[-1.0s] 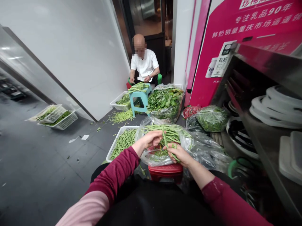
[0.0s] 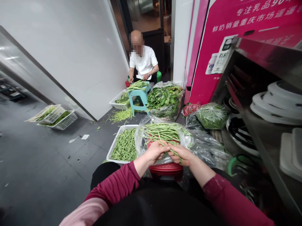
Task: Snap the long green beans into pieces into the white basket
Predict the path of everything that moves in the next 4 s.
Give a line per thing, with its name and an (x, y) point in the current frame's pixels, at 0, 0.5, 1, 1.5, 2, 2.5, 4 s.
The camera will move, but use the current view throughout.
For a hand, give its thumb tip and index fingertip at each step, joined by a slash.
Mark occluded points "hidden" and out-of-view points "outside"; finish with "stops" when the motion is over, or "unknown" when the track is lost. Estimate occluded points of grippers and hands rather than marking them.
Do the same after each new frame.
handful of green beans: (173, 152) (170, 160) (174, 149) (168, 154) (172, 152) (168, 147) (174, 151)
left hand: (169, 144)/(167, 145) (157, 146)/(157, 145) (162, 144)/(162, 146) (162, 154)/(162, 154) (159, 136)/(161, 141) (161, 143)/(159, 145) (160, 147)/(161, 144)
right hand: (167, 144)/(168, 150) (162, 151)/(165, 153) (167, 141)/(171, 143) (164, 142)/(165, 147) (166, 142)/(168, 147) (166, 146)/(168, 150) (168, 144)/(171, 145)

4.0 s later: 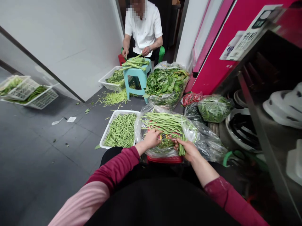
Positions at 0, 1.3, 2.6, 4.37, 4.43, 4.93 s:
clear plastic bag of long green beans: (164, 131) (164, 131) (164, 131) (161, 136) (163, 137) (165, 142)
handful of green beans: (181, 147) (173, 165) (179, 163) hidden hidden hidden
left hand: (163, 140)/(164, 137) (163, 133)/(164, 137) (179, 154)/(178, 159) (145, 158)/(147, 159) (145, 160)/(146, 160) (155, 152)/(151, 155)
right hand: (174, 139)/(177, 140) (168, 161)/(166, 157) (174, 147)/(174, 150) (174, 157)/(175, 156) (174, 160)/(176, 162) (183, 150)/(182, 138)

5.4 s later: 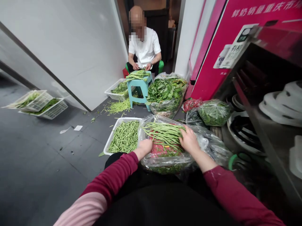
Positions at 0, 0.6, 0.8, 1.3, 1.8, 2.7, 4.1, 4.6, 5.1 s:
handful of green beans: hidden (172, 151) (174, 151) (177, 143) (168, 147) (182, 143) (181, 142) (184, 140) (185, 143)
left hand: (151, 144)/(150, 145) (164, 157)/(164, 163) (169, 156)/(167, 161) (169, 150)/(168, 155) (168, 139)/(166, 135) (159, 141)/(157, 144) (152, 136)/(152, 138) (170, 145)/(167, 146) (167, 158)/(165, 159)
right hand: (180, 137)/(178, 129) (175, 144)/(175, 149) (177, 144)/(177, 148) (174, 144)/(174, 147) (171, 148)/(169, 152) (183, 141)/(182, 144) (175, 141)/(175, 140) (181, 137)/(178, 141) (183, 138)/(182, 145)

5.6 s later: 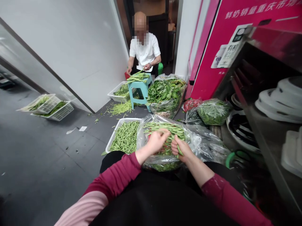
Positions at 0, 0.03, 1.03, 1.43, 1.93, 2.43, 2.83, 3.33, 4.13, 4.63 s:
handful of green beans: (178, 148) (178, 148) (179, 152) (179, 154) (178, 140) (178, 151) (180, 150) (177, 145) (179, 152) (177, 153)
left hand: (171, 134)/(172, 136) (175, 139)/(175, 140) (179, 148)/(177, 152) (156, 141)/(155, 141) (161, 141)/(161, 141) (164, 144)/(165, 142) (166, 140)/(166, 138) (171, 155)/(170, 157) (161, 123)/(161, 127) (176, 142)/(172, 145)
right hand: (175, 133)/(177, 144) (177, 132)/(178, 143) (172, 136)/(173, 144) (173, 138)/(175, 145) (172, 141)/(173, 141) (169, 144)/(168, 145) (171, 140)/(175, 145) (172, 139)/(172, 143) (171, 142)/(171, 147) (171, 141)/(169, 147)

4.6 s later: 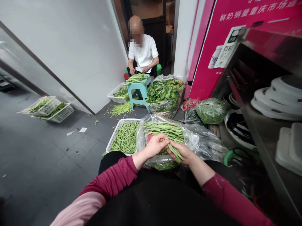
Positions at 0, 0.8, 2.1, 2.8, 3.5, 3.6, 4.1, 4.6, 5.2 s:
handful of green beans: (175, 151) (181, 145) (181, 139) (178, 141) (176, 150) (178, 154) (188, 141) (173, 143) (177, 146)
left hand: (173, 140)/(169, 143) (153, 143)/(153, 140) (163, 144)/(162, 146) (160, 141)/(161, 132) (169, 139)/(169, 141) (169, 141)/(168, 143) (160, 138)/(159, 137) (166, 138)/(169, 137) (171, 147)/(168, 151)
right hand: (169, 140)/(168, 146) (176, 135)/(178, 137) (175, 135)/(176, 138) (172, 137)/(175, 141) (172, 137)/(169, 144) (169, 144)/(169, 148) (185, 129)/(184, 131) (166, 142)/(168, 142) (171, 139)/(171, 140)

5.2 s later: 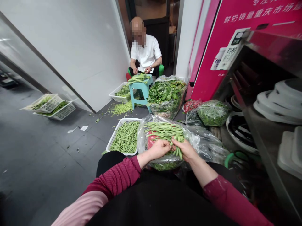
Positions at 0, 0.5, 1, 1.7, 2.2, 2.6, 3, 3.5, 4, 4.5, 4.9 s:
handful of green beans: (177, 147) (170, 149) (172, 152) (175, 152) (172, 152) (176, 149) (174, 154) (185, 139) (182, 141) (173, 148) (180, 141)
left hand: (172, 147)/(169, 152) (170, 127)/(168, 132) (170, 125)/(167, 127) (164, 124)/(162, 126) (168, 135)/(166, 136) (166, 135)/(166, 138) (168, 140)/(166, 144) (154, 140)/(155, 139) (154, 134)/(156, 134) (166, 120)/(165, 120) (168, 149)/(167, 152)
right hand: (172, 139)/(173, 141) (164, 156)/(164, 153) (167, 153)/(165, 154) (166, 145)/(168, 146) (168, 141)/(166, 145) (172, 140)/(173, 141) (167, 143)/(165, 147) (185, 131)/(183, 130) (176, 137)/(178, 135) (166, 143)/(167, 141) (178, 134)/(176, 134)

